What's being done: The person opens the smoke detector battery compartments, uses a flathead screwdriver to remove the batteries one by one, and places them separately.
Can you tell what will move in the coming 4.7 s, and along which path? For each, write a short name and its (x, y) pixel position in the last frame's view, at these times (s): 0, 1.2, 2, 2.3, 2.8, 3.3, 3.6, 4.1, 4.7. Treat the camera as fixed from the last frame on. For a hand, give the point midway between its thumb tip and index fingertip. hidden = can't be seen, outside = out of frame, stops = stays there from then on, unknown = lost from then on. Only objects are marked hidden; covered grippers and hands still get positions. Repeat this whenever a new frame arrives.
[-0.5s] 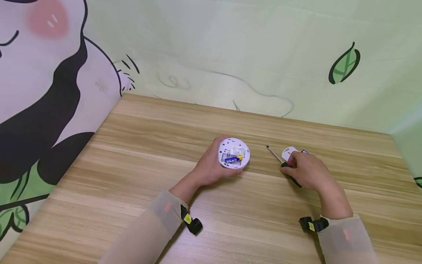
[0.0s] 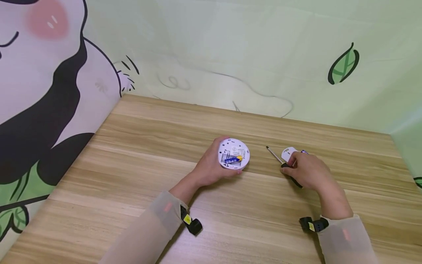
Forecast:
round white smoke detector: (234, 154) (237, 159) (238, 165) stops
blue and yellow battery: (233, 159) (237, 165) (239, 170) (239, 171) (239, 171) (242, 169) (244, 167) (255, 158) (282, 147)
left hand: (231, 153) (234, 157) (237, 162) stops
right hand: (277, 166) (256, 156) (240, 167) (241, 169) (241, 169) (242, 166) (244, 165) (255, 157) (279, 147)

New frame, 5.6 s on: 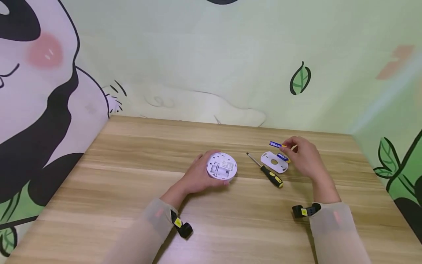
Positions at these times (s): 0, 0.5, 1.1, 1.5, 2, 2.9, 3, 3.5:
blue and yellow battery: (277, 145) (284, 145) (289, 151) (290, 155) (287, 155) (286, 155) (286, 155) hidden
right hand: (275, 146) (280, 145) (285, 151) (287, 155) (284, 155) (281, 148) (280, 148) unknown

